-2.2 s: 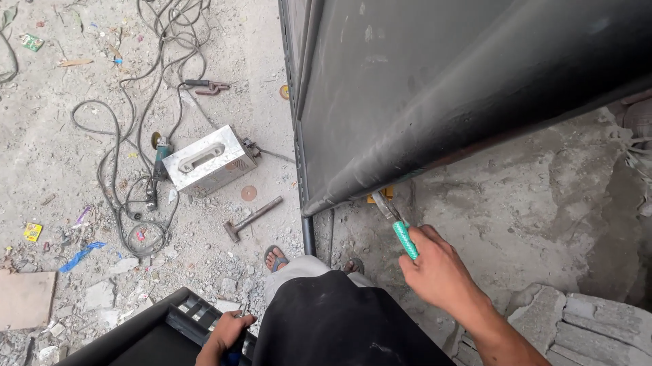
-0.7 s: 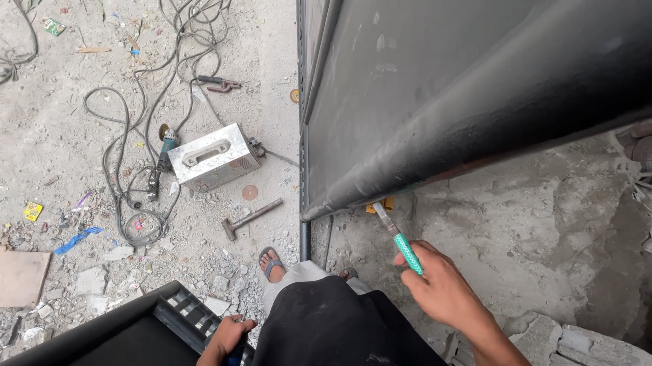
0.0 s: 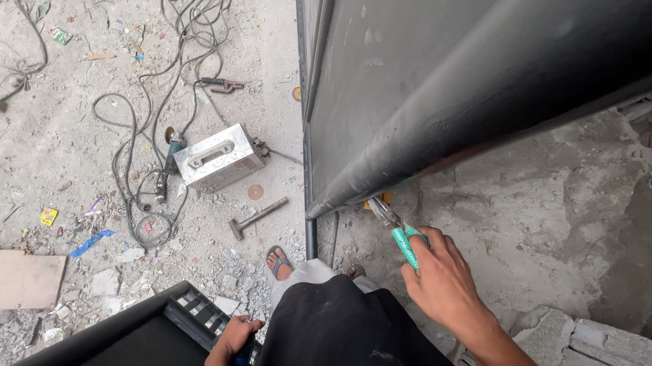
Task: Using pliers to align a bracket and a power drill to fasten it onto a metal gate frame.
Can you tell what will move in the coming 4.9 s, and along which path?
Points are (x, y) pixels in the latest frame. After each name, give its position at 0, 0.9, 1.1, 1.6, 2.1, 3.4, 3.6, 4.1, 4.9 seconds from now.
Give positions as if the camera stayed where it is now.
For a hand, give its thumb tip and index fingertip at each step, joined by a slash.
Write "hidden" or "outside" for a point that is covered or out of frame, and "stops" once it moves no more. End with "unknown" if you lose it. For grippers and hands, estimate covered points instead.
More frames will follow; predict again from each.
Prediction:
green-handled pliers: (400, 234) (401, 251) (392, 235) (398, 250) (399, 251) (398, 251) (397, 251) (398, 255) (394, 240)
left hand: (262, 324)/(254, 325) (263, 327)/(251, 332) (264, 333)/(254, 337) (264, 343)/(251, 344) (267, 333)/(255, 338) (266, 337)/(257, 339) (266, 339)/(254, 340) (267, 340)/(264, 344) (264, 334)/(265, 337)
right hand: (408, 266)/(407, 247) (412, 270)/(408, 260) (398, 265)/(398, 265) (404, 272)/(390, 268) (412, 268)/(406, 264) (411, 265)/(405, 262) (407, 269)/(409, 264) (401, 279)/(386, 276) (402, 272)/(386, 259)

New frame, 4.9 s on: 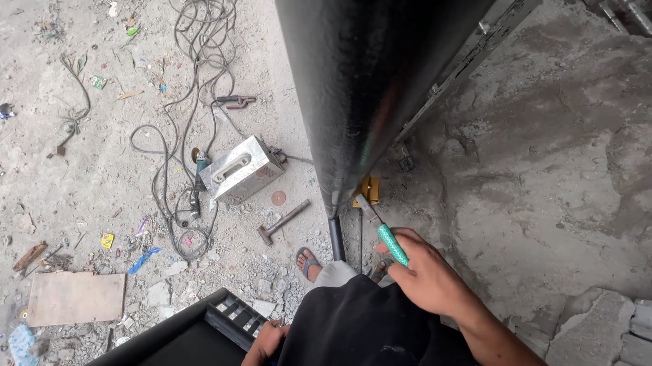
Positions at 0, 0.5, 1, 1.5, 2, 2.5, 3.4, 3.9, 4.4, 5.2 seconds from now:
green-handled pliers: (385, 234) (387, 249) (386, 245) (387, 250) (381, 232) (385, 251) (386, 245) (389, 248) (382, 230) (388, 246)
left hand: (288, 334)/(288, 337) (286, 326)/(284, 321) (291, 324)/(281, 319) (285, 330)/(279, 323) (287, 331)/(290, 332) (287, 327)/(282, 322) (287, 326)/(280, 320) (285, 325)/(272, 322) (284, 330)/(280, 326) (287, 324)/(279, 317)
right hand: (394, 266)/(379, 253) (392, 267)/(388, 262) (394, 270)/(369, 260) (404, 272)/(377, 262) (387, 260)/(386, 259) (396, 274)/(376, 269) (389, 271)/(375, 267) (401, 266)/(392, 262) (394, 260)/(394, 261) (400, 267)/(383, 259)

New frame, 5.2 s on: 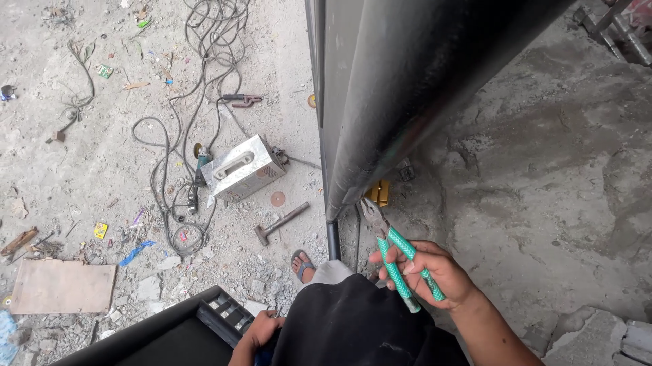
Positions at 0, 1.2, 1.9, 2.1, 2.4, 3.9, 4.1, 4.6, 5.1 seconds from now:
green-handled pliers: (395, 248) (398, 252) (388, 233) (392, 244) (396, 251) (396, 248) (388, 233) (394, 245) (400, 250)
left hand: (283, 324)/(276, 317) (289, 333)/(274, 333) (290, 338)/(280, 342) (286, 340)/(285, 345) (287, 338)/(279, 340) (291, 347)/(286, 355) (293, 345)/(288, 352) (289, 336)/(282, 341) (288, 335)/(287, 343)
right hand: (406, 269)/(390, 261) (406, 271)/(396, 265) (399, 265)/(399, 245) (396, 273)/(386, 265) (404, 272)/(391, 266) (406, 268)/(397, 260) (393, 259)/(390, 262) (402, 272)/(387, 262) (418, 264)/(406, 259)

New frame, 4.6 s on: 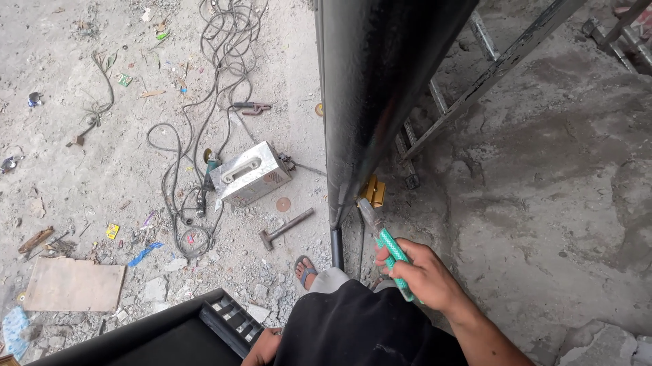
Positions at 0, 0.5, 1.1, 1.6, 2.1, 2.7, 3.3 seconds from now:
right hand: (394, 270)/(380, 261) (410, 263)/(399, 257) (409, 261)/(401, 254) (391, 265)/(396, 247) (400, 275)/(378, 261) (400, 267)/(377, 246) (396, 277)/(390, 274)

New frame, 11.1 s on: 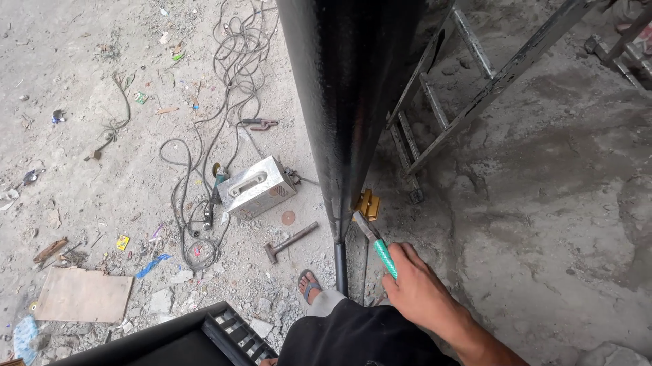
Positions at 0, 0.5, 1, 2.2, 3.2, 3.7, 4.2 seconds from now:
green-handled pliers: (380, 247) (386, 255) (387, 264) (384, 265) (383, 268) (384, 266) (442, 303)
right hand: (388, 274)/(391, 265) (399, 286)/(382, 275) (400, 282)/(379, 268) (391, 281)/(373, 269) (386, 287)/(372, 276) (389, 278)/(382, 271) (447, 332)/(444, 328)

